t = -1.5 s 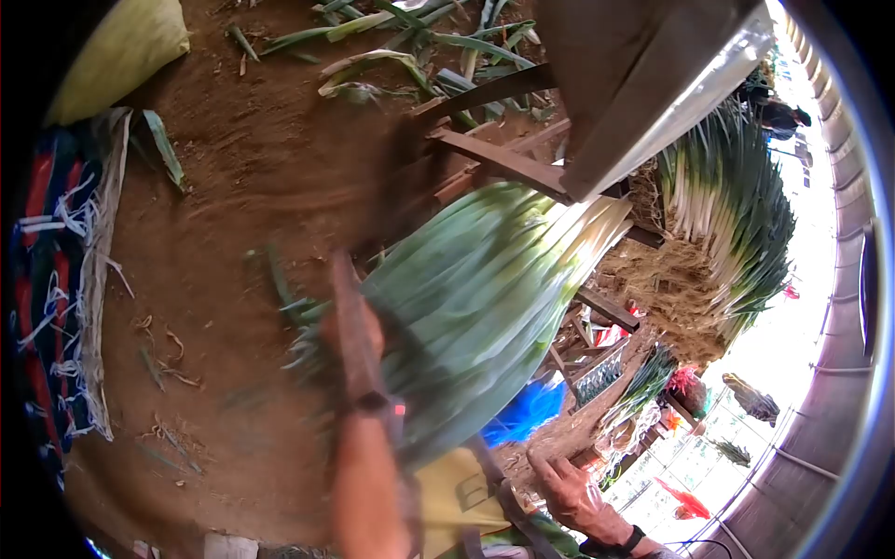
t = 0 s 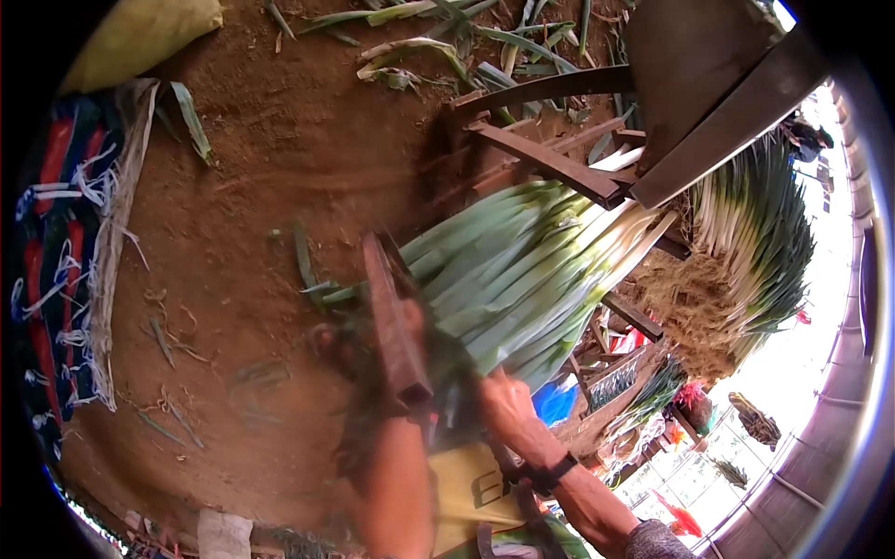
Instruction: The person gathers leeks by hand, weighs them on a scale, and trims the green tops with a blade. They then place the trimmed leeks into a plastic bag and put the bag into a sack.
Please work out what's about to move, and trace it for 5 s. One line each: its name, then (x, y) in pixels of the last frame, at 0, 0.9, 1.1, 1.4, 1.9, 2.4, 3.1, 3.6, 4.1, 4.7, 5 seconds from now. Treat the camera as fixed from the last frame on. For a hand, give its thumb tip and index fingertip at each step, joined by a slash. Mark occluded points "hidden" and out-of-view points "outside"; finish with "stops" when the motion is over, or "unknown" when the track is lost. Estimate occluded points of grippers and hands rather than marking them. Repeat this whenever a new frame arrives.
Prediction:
long knife: hidden hidden (478, 362) (524, 429) (512, 416) (501, 406) (500, 432) hidden hidden hidden hidden
bunch of green leek tops: (399, 377) (405, 396) (406, 392) (423, 394) (425, 397) (431, 396) (436, 403) (444, 424) (373, 461) (104, 509) hidden
left hand: (398, 294)/(387, 266) (391, 469)/(377, 442) (387, 475)/(373, 450) (383, 473)/(371, 449) (386, 473)/(377, 450) (385, 464)/(380, 443) (379, 462)/(376, 443) (375, 461)/(374, 441) (345, 503)/(348, 472) outside/(224, 524) unknown
right hand: (490, 400)/(476, 373) (509, 421)/(495, 384) (531, 451)/(514, 409) (565, 500)/(569, 466) (513, 423)/(515, 417) (538, 454)/(539, 446) (531, 487)/(531, 476) (485, 516)/(482, 510) outside unknown

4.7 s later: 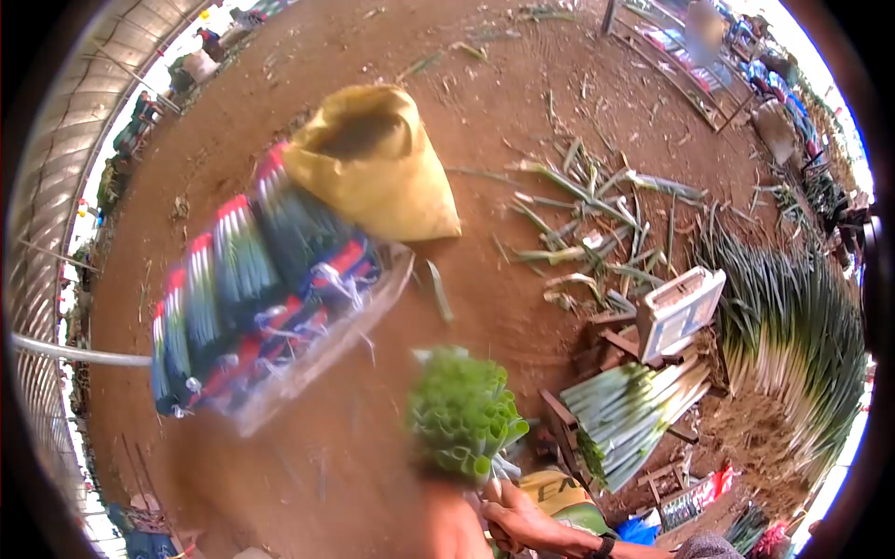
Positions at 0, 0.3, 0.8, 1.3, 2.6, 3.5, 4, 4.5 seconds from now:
long knife: hidden hidden (368, 217) (360, 129) (371, 130) (390, 120) (379, 138) (389, 142)
bunch of green leek tops: (461, 415) (410, 344) (345, 207) (342, 130) (357, 143) (355, 152) stops
yellow woven sack: (375, 165) (375, 165) (375, 165) (375, 165) (393, 193) (391, 194) (381, 196) (379, 190)
left hand: (465, 475)/(470, 465) (396, 425)/(410, 416) (342, 307)/(361, 308) (321, 179)/(339, 189) (348, 125)/(334, 134) (302, 166)/(291, 175) (263, 157)/(267, 162) (274, 141)/(279, 153)
right hand: (482, 506)/(484, 505) (386, 432)/(394, 434) (307, 237)/(318, 238) (323, 113)/(329, 113) (358, 111)/(364, 111) (370, 112)/(372, 108) (379, 125)/(382, 121) (387, 134)/(392, 133)

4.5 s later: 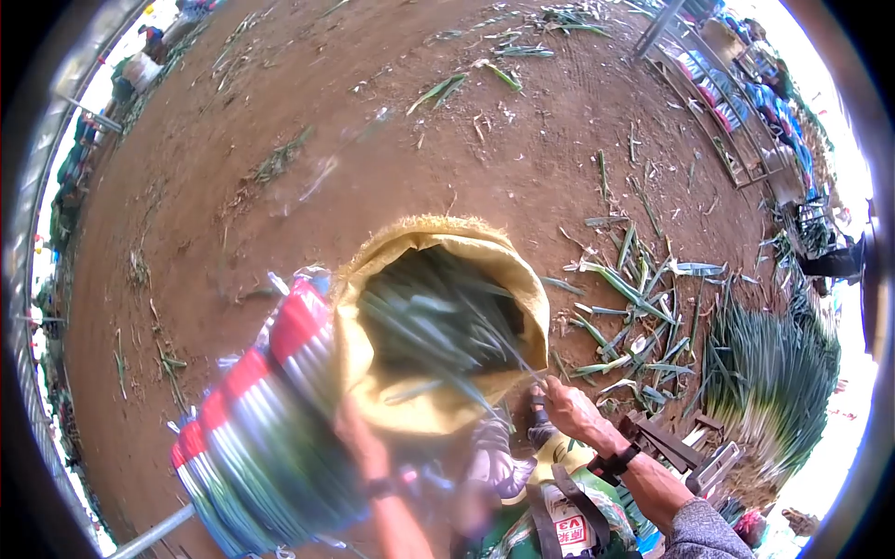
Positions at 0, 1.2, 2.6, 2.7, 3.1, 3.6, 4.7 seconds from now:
long knife: (503, 342) (529, 392) (506, 345) (512, 355) (523, 377) (534, 389) hidden
left hand: (354, 402)/(357, 397) (427, 445)/(419, 431) (460, 437)/(454, 439) (460, 442)/(454, 442) (452, 475)/(443, 463) (466, 505)/(455, 493) (526, 551)/(524, 541)
right hand: (548, 400)/(550, 392) (581, 456)/(588, 453) (552, 416)/(549, 388) (558, 421)/(559, 396) (588, 444)/(592, 425) (615, 500)/(613, 499) outside

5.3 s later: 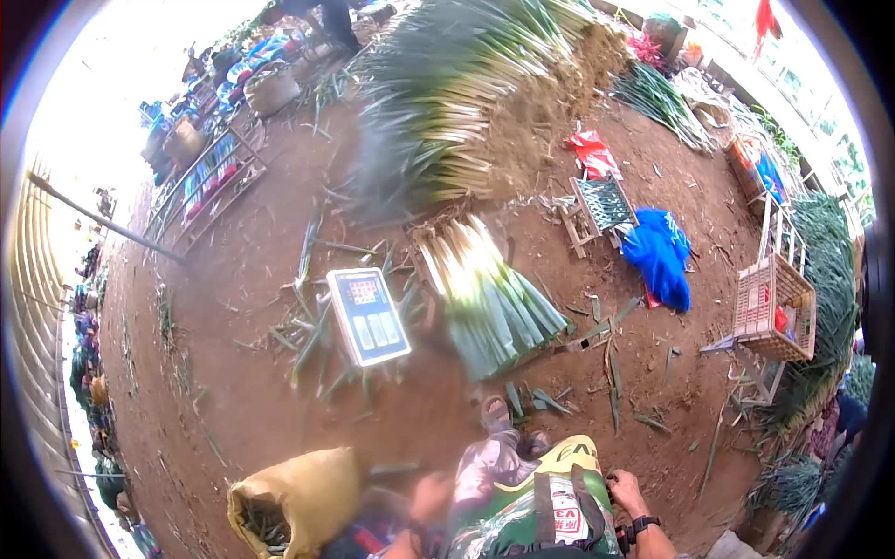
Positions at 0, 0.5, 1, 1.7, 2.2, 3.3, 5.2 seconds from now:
left hand: (451, 485)/(452, 480) (524, 462)/(517, 461) (579, 441)/(575, 443) (616, 391)/(610, 401) (631, 350)/(625, 360) (576, 287)/(574, 293) (537, 162)/(543, 174)
right hand: (607, 481)/(607, 477) (663, 392)/(660, 389) (672, 326)/(669, 327) (664, 272)/(667, 273) (662, 232)/(668, 234) (617, 177)/(619, 179) (487, 80)/(490, 80)

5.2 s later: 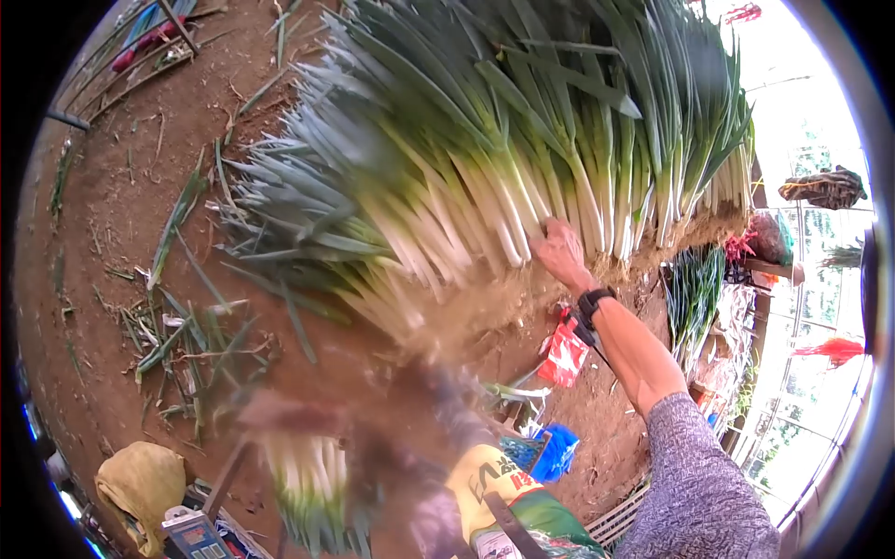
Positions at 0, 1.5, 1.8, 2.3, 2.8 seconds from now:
single leek: (529, 175) (249, 558) outside outside outside
left hand: outside/(418, 558) outside outside outside outside
right hand: (537, 238)/(544, 232) outside outside (426, 541)/(428, 512) (432, 547)/(427, 536)

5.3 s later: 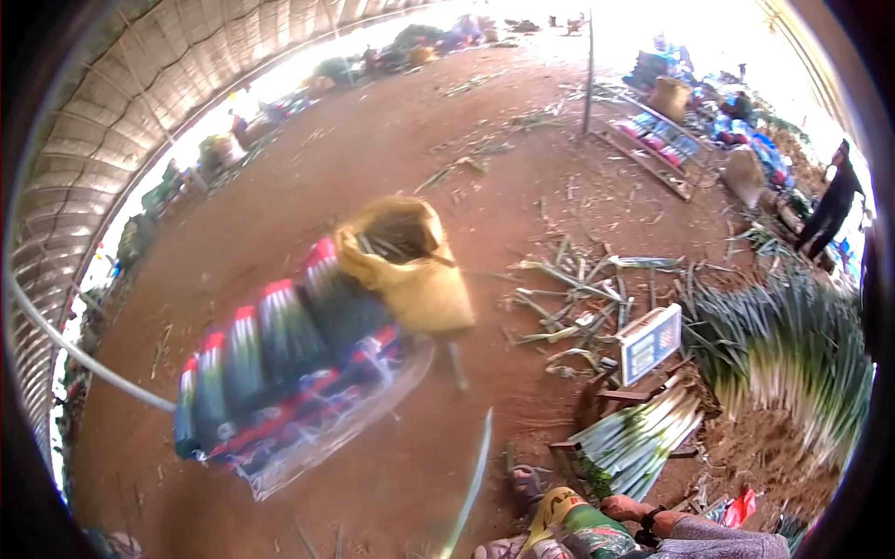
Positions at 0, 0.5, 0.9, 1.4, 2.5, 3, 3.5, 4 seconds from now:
long knife: (436, 259) (436, 259) (436, 259) (436, 259) (428, 230) (383, 173) (402, 239) (421, 138)
single leek: (454, 538) (387, 351) (336, 272) (347, 260) (339, 260) (337, 259) (344, 265) (345, 252)
left hand: (448, 555)/(434, 547) (375, 385)/(365, 379) (333, 291)/(330, 292) (339, 271)/(340, 278) (335, 269)/(330, 268) (332, 267)/(327, 265) (337, 273)/(332, 271) (342, 258)/(336, 257)
right hand: (598, 511)/(599, 509) (556, 460)/(557, 460) (520, 430)/(524, 429) (471, 279)/(477, 282) (442, 240)/(444, 246) (405, 184)/(406, 185) (432, 240)/(439, 246) (404, 167)/(405, 169)

